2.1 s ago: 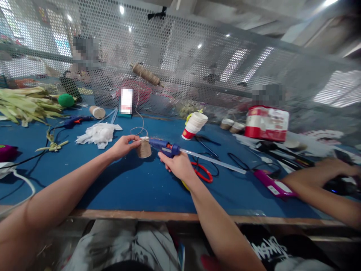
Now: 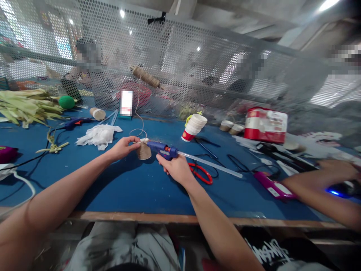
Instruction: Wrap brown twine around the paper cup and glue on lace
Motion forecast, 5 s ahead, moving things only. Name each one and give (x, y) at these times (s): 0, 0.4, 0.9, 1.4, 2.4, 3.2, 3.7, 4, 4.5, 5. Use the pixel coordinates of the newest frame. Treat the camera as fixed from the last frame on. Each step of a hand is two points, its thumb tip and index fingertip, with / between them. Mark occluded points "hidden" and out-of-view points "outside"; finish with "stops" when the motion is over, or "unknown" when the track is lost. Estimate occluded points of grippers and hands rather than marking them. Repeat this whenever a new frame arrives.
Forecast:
blue hot glue gun: (162, 149) (164, 148) (168, 147) (169, 147) (165, 149) (167, 147) (170, 144) (176, 138) (176, 145) (176, 145)
right hand: (158, 155)/(161, 164) (159, 155)/(162, 163) (162, 152)/(164, 162) (162, 153)/(165, 163) (159, 155)/(162, 164) (162, 153)/(164, 161) (164, 150)/(168, 156) (170, 139)/(172, 144) (163, 133)/(165, 140) (157, 137)/(157, 138)

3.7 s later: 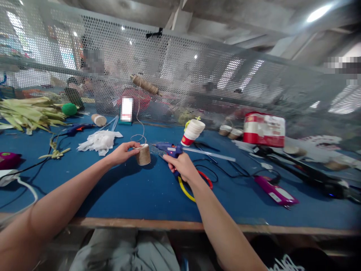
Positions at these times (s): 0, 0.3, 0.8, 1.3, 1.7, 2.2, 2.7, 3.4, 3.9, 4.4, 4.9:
twine-wrapped paper cup: (143, 156) (144, 155) (146, 158) (147, 158) (147, 158) (147, 160) (148, 160) (151, 160) (147, 161) stops
blue hot glue gun: (169, 150) (175, 143) (174, 150) stops
brown twine strand: (139, 121) (139, 121) (139, 121) (145, 121) (145, 121) (148, 121) (146, 121) (147, 121) (143, 121) stops
left hand: (140, 150)/(139, 151) (140, 150)/(140, 151) (142, 153)/(144, 153) (143, 152)/(143, 153) (143, 151)/(145, 151) (144, 151)/(145, 153) (143, 151)/(143, 153) (147, 160)/(147, 152) (148, 156)/(143, 157) (148, 156)/(144, 158) (149, 156)/(147, 157)
right hand: (164, 156)/(167, 161) (170, 144)/(171, 149) (162, 139)/(164, 145) (156, 142)/(156, 143) (157, 144)/(157, 146) (158, 146)/(158, 149) (158, 144)/(159, 149) (158, 145)/(157, 150) (154, 148)/(155, 151) (154, 147)/(154, 151) (151, 151)/(152, 153)

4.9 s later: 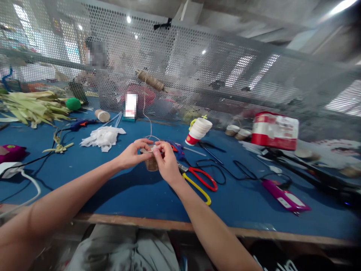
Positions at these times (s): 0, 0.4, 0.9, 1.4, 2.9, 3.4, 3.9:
twine-wrapped paper cup: (151, 161) (151, 161) (151, 161) (152, 161) (149, 156) (147, 156) (146, 155)
blue hot glue gun: (179, 150) (179, 150) (179, 150) (179, 150) (176, 147) (178, 138) (173, 146)
left hand: (152, 154)/(151, 155) (152, 153)/(151, 154) (151, 153)/(149, 154) (152, 154)/(150, 154) (146, 151)/(146, 152) (143, 151)/(143, 151) (141, 149)/(140, 149)
right hand: (155, 149)/(156, 151) (155, 149)/(155, 151) (156, 148)/(157, 150) (157, 146)/(158, 150) (177, 145)/(179, 148) (173, 144)/(174, 146) (168, 153)/(169, 159)

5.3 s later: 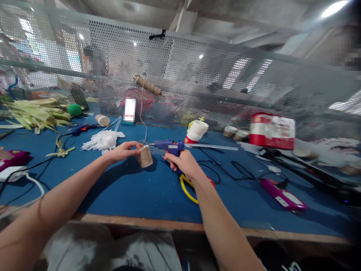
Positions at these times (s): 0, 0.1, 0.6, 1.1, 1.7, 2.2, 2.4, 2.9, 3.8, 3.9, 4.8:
blue hot glue gun: (170, 147) (171, 147) (169, 148) (167, 150) (167, 150) (163, 152) (166, 151) (165, 150) (166, 149) (167, 149) (164, 151)

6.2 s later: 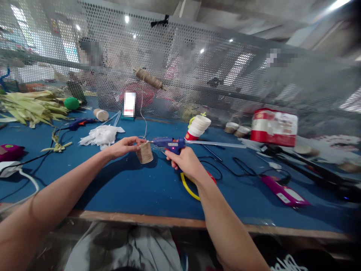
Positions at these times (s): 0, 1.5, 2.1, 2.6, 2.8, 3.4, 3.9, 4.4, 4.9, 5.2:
blue hot glue gun: (170, 144) (166, 147) (170, 144) (177, 136) (171, 140) hidden hidden hidden hidden hidden
brown twine strand: (143, 117) (143, 117) (143, 117) (143, 117) (143, 117) (144, 116) (148, 115) stops
right hand: (166, 152)/(168, 160) (163, 156)/(165, 162) (166, 151)/(169, 159) (172, 138)/(173, 144) (169, 139)/(171, 143) (148, 136)/(150, 139) (157, 139)/(158, 142) stops

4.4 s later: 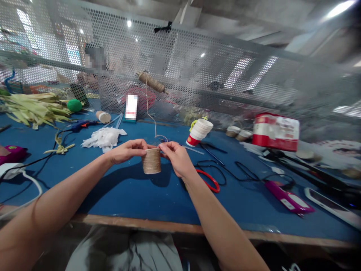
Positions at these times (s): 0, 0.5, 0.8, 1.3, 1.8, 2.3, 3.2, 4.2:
left hand: (147, 152)/(146, 152) (147, 152)/(147, 152) (145, 151)/(147, 152) (143, 150)/(145, 149) (153, 162)/(151, 160) (151, 157)/(147, 157) (150, 157)/(149, 158) (149, 159)/(148, 160)
right hand: (160, 144)/(161, 147) (160, 144)/(162, 147) (161, 144)/(162, 147) (161, 146)/(164, 149) (153, 153)/(157, 156) (155, 151)/(158, 154) (153, 153)/(156, 157) (154, 154)/(155, 155)

